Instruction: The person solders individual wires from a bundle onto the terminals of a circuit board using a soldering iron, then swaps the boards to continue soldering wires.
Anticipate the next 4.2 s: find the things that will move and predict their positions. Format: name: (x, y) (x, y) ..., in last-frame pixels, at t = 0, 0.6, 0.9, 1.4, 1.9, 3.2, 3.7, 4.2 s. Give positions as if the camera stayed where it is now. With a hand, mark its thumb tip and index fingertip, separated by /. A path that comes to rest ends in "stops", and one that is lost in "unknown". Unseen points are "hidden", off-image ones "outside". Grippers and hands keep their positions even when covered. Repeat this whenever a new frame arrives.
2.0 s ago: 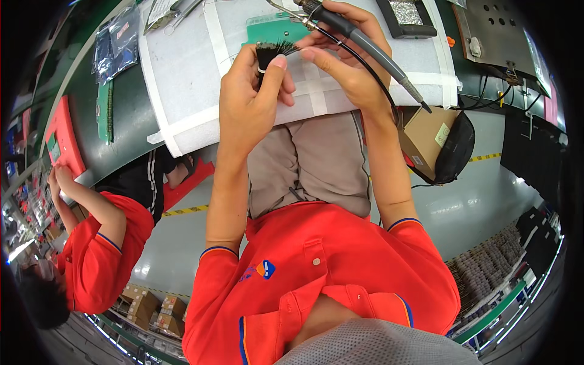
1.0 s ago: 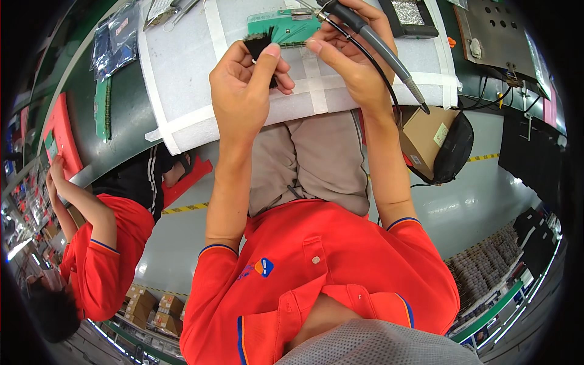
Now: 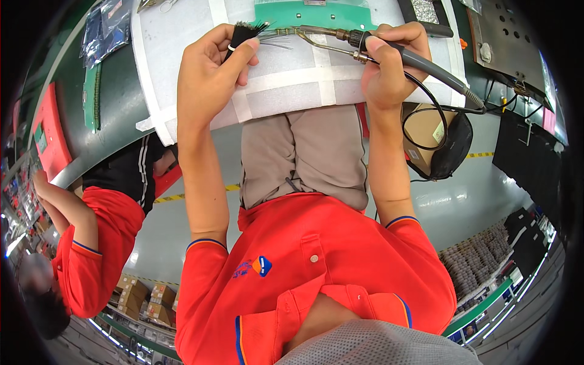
grey soldering iron with solder feed tube: (397, 53) (362, 84) (341, 109) (299, 159) (261, 213) (414, 40) (419, 49) (427, 53)
bundle of black wires: (242, 36) (220, 75) (209, 100) (190, 148) (176, 194) (265, 18) (260, 23) (207, 26)
left hand: (256, 43)/(254, 48) (235, 81)/(234, 86) (222, 107)/(221, 108) (202, 153)/(203, 152) (184, 200)/(186, 196) (281, 23)/(277, 27) (276, 27)/(273, 33) (233, 23)/(231, 29)
right hand: (377, 42)/(389, 40) (335, 74)/(347, 71) (316, 99)/(328, 96) (276, 150)/(285, 148) (246, 204)/(253, 205) (394, 28)/(405, 31) (398, 34)/(409, 36) (408, 38)/(418, 39)

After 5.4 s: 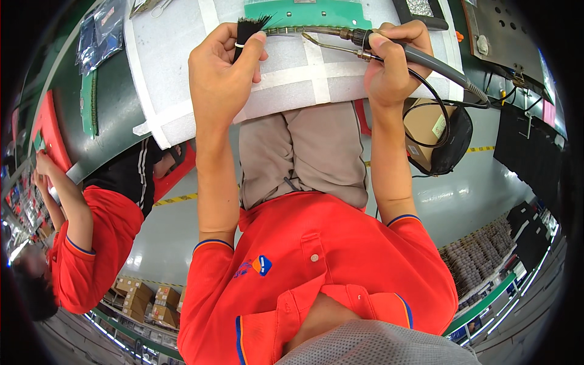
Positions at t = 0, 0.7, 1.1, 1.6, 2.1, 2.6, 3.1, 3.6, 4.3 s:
grey soldering iron with solder feed tube: (403, 51) (399, 49) (405, 52) (411, 58) (410, 58) (408, 56) (422, 57) (421, 61) (415, 58)
bundle of black wires: (245, 35) (244, 33) (222, 34) (253, 34) (257, 33) (258, 33) (252, 35) (262, 35) (264, 33)
left hand: (263, 37)/(260, 41) (261, 36)/(259, 42) (240, 36)/(239, 40) (272, 35)/(268, 39) (275, 33)/(270, 38) (275, 33)/(270, 38) (267, 36)/(264, 39) (280, 33)/(276, 38) (281, 30)/(275, 37)
right hand: (380, 40)/(390, 39) (373, 37)/(387, 38) (382, 39)/(393, 40) (393, 44)/(402, 47) (390, 45)/(398, 44) (386, 43)/(395, 42) (406, 42)/(414, 43) (403, 47)/(412, 49) (396, 44)/(404, 45)

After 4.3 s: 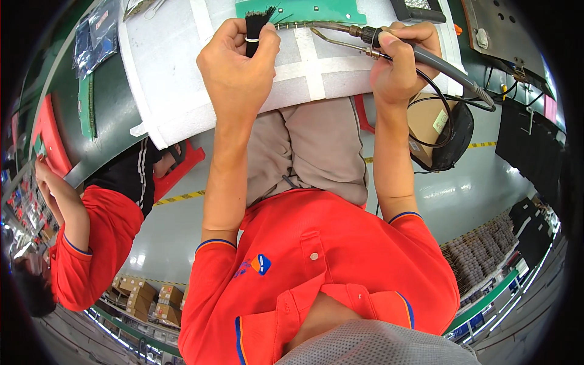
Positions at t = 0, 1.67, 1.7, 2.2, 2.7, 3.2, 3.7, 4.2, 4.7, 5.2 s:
grey soldering iron with solder feed tube: (411, 51) (418, 54) (418, 55) (414, 54) (421, 57) (428, 64) (427, 63) (426, 60) (439, 63) (438, 62)
bundle of black wires: (255, 30) (264, 30) (264, 30) (264, 30) (258, 29) (272, 29) (280, 25) (279, 26) (257, 23) (288, 26)
left hand: (272, 27)/(267, 34) (282, 26)/(276, 34) (283, 26)/(277, 33) (282, 29)/(275, 32) (273, 26)/(267, 32) (294, 28)/(287, 33) (298, 24)/(290, 30) (297, 23)/(290, 30) (277, 20)/(271, 25) (306, 28)/(297, 32)
right hand: (391, 37)/(400, 38) (400, 41)/(410, 41) (400, 41)/(409, 41) (389, 39)/(401, 39) (401, 43)/(411, 44) (410, 48)/(419, 51) (409, 48)/(418, 53) (403, 44)/(412, 47) (422, 45)/(427, 48) (419, 47)/(425, 50)

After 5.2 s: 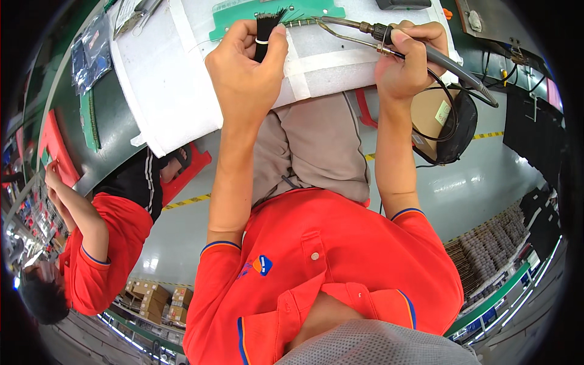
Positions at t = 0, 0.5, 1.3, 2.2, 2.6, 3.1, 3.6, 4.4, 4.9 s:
grey soldering iron with solder feed tube: (423, 50) (419, 48) (426, 51) (424, 55) (422, 53) (425, 52) (430, 49) (426, 42) (416, 36)
bundle of black wires: (265, 32) (268, 30) (242, 31) (280, 34) (280, 33) (230, 35) (177, 44) (152, 54) hidden
green circuit board with metal clip: (276, 11) (276, 11) (276, 11) (276, 11) (276, 11) (276, 11) (276, 11) (238, 17) (72, 121)
left hand: (282, 32)/(275, 36) (283, 30)/(275, 34) (264, 28)/(260, 32) (294, 37)/(285, 38) (294, 36)/(285, 38) unknown
right hand: (401, 36)/(409, 39) (396, 33)/(406, 36) (404, 34)/(411, 36) (405, 41)/(413, 42) (401, 39)/(411, 42) (405, 39)/(413, 42) (413, 34)/(422, 37) (429, 33)/(432, 38) (423, 26)/(427, 32)

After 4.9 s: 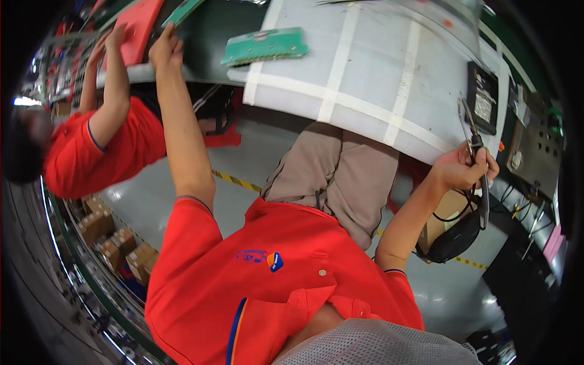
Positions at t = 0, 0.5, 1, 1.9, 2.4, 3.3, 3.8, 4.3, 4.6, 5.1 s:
grey soldering iron with solder feed tube: (478, 155) (486, 156) (488, 160) (453, 145) (455, 172) (448, 129) (445, 113) (448, 117) (449, 117) (455, 128)
bundle of black wires: hidden hidden hidden hidden (389, 61) (349, 66) (379, 76) (383, 80) (376, 74) (359, 53)
green circuit board with metal clip: (185, 10) hidden hidden (196, 3) stops
green circuit board with metal clip: (265, 47) (265, 47) (267, 42) (270, 36) (401, 79) (398, 74) (414, 72) stops
right hand: (486, 152)/(486, 157) (491, 149)/(488, 156) (493, 152)/(491, 160) (453, 114)/(468, 115) (467, 118)/(480, 121) (439, 117)/(447, 107) (413, 94)/(446, 78) (414, 94)/(448, 76) (416, 91)/(448, 76) (447, 111)/(450, 112)

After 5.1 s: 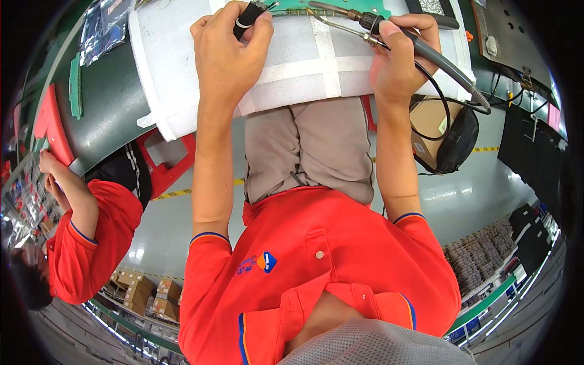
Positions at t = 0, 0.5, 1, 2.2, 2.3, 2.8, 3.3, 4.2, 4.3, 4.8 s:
grey soldering iron with solder feed tube: (411, 41) (394, 26) (389, 24) (407, 42) (405, 42) (400, 39) (407, 43) stops
bundle of black wires: (247, 17) (257, 24) (282, 31) (245, 23) (247, 21) (249, 20) (236, 27) (260, 19) stops
left hand: (267, 16)/(255, 23) (280, 22)/(272, 20) (306, 35)/(297, 26) (267, 20)/(254, 19) (269, 20)/(254, 18) (268, 22)/(257, 18) (256, 23)/(243, 22) (280, 18)/(266, 19) stops
right hand: (390, 24)/(396, 24) (339, 20)/outside (335, 23)/outside (383, 25)/(393, 22) (380, 25)/(390, 23) (367, 22)/(378, 22) (379, 25)/(388, 22) (382, 28)/(392, 28) (380, 27)/(390, 28) (386, 28)/(394, 27)

